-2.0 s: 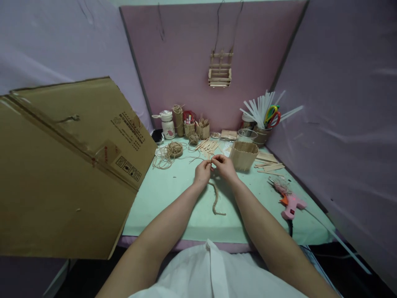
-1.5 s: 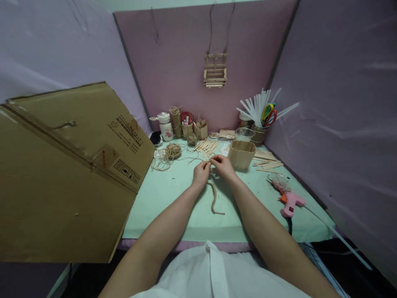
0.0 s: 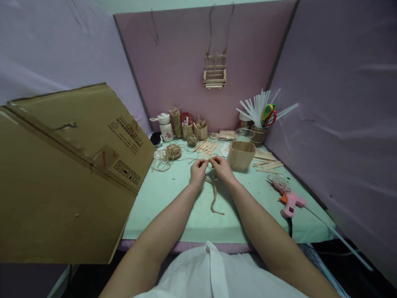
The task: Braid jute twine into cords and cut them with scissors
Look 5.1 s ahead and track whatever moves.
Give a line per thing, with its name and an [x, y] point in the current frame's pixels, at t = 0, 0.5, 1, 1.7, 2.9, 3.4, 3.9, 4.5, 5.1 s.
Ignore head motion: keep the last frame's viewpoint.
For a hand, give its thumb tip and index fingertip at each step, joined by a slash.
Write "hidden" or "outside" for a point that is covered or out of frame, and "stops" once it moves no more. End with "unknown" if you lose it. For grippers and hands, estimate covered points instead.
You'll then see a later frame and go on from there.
left hand: [208, 161]/[207, 162] [211, 161]/[210, 161] [210, 161]/[208, 161] [208, 160]/[207, 162] [213, 167]/[213, 170] [218, 169]/[218, 172] [211, 162]/[212, 163] [212, 164]/[214, 164] [221, 167]/[223, 170]
right hand: [210, 159]/[209, 162] [211, 158]/[212, 160] [210, 160]/[209, 161] [209, 160]/[208, 162] [214, 158]/[215, 161] [216, 155]/[219, 159] [212, 154]/[214, 157] [212, 156]/[213, 160] [220, 152]/[219, 159]

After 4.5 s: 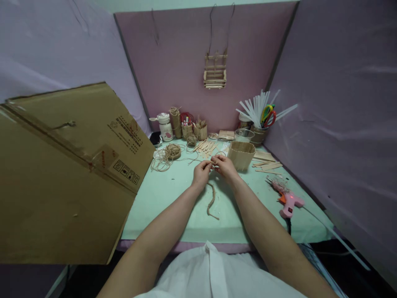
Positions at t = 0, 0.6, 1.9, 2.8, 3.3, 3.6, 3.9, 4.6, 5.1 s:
braided jute twine cord: [213, 192] [219, 195] [214, 193] [214, 191] [216, 193] [218, 192] [217, 191] [202, 171] [201, 179]
left hand: [212, 164]/[214, 164] [221, 168]/[223, 170] [206, 163]/[209, 164] [206, 160]/[208, 159] [213, 164]/[214, 164] [217, 166]/[218, 163] [212, 163]/[212, 160] [196, 157]/[195, 155] [189, 157]/[187, 155]
right hand: [211, 156]/[213, 160] [220, 153]/[219, 159] [208, 161]/[208, 164] [209, 161]/[209, 161] [213, 157]/[213, 157] [216, 157]/[217, 157] [214, 155]/[215, 157] [199, 171]/[200, 174] [203, 186]/[200, 184]

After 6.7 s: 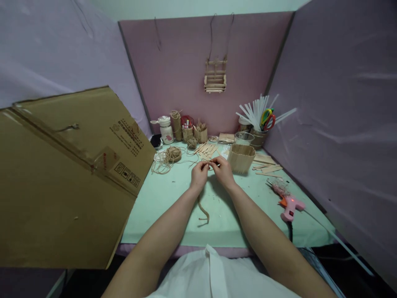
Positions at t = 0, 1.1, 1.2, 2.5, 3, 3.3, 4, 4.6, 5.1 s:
braided jute twine cord: [199, 199] [201, 200] [201, 200] [201, 199] [202, 200] [202, 199] [206, 197] [206, 198] [208, 199]

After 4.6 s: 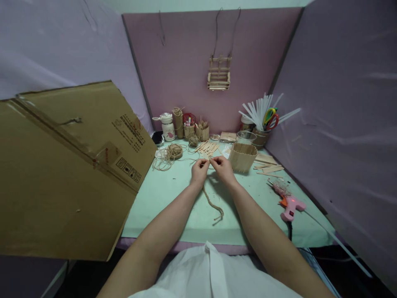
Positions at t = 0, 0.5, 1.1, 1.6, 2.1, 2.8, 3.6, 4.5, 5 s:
braided jute twine cord: [207, 195] [209, 197] [211, 199] [214, 206] [215, 204] [214, 194] [225, 160] [241, 154] [245, 153]
left hand: [209, 162]/[209, 162] [211, 163]/[210, 162] [213, 166]/[214, 170] [217, 172]/[219, 177] [216, 169]/[219, 172] [205, 156]/[207, 155] [198, 148]/[200, 147] [208, 150]/[209, 148] [211, 151]/[213, 148]
right hand: [210, 159]/[211, 162] [211, 160]/[212, 162] [211, 159]/[214, 163] [215, 159]/[219, 164] [220, 155]/[222, 157] [212, 155]/[212, 160] [237, 165]/[238, 170] [277, 151]/[271, 153] [285, 149]/[283, 157]

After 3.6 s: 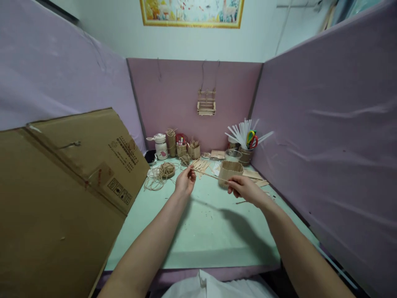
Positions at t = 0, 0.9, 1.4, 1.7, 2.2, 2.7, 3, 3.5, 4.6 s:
braided jute twine cord: [215, 178] [229, 171] [233, 171] [233, 168] [233, 154] [221, 164] [217, 164] [217, 169] [216, 181]
square popsicle stick basket: [231, 173] [231, 173] [231, 173] [231, 173] [231, 173] [219, 182] [217, 183] stops
left hand: [191, 167]/[192, 166] [200, 169]/[201, 166] [203, 169]/[204, 167] [203, 166]/[204, 163] [212, 155]/[215, 154] [202, 162]/[203, 162] [193, 162]/[194, 161] [195, 168]/[194, 167] [204, 180]/[201, 180]
right hand: [226, 182]/[227, 187] [258, 168]/[254, 171] [265, 166]/[265, 173] [261, 165]/[263, 168] [258, 155]/[255, 159] [240, 165]/[239, 168] [239, 163]/[239, 166] [240, 171]/[241, 174] [230, 185]/[230, 185]

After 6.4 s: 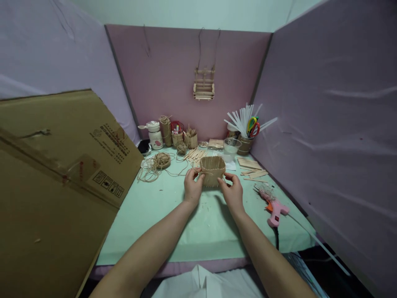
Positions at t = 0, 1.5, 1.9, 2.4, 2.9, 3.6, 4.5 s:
braided jute twine cord: [212, 170] [174, 200] [187, 174] [174, 191] [174, 191] [200, 175] [174, 192]
square popsicle stick basket: [212, 171] [219, 168] [224, 167] stops
left hand: [204, 175]/[201, 170] [183, 158]/[183, 157] [194, 166]/[194, 165] [194, 169]/[196, 167] [199, 171]/[199, 171] [205, 174]/[205, 173] [199, 171]/[200, 172]
right hand: [219, 178]/[224, 174] [219, 169]/[218, 169] [196, 170]/[196, 161] [201, 173]/[204, 170] [204, 172]/[199, 166] [209, 165]/[206, 170] [206, 171]/[205, 169]

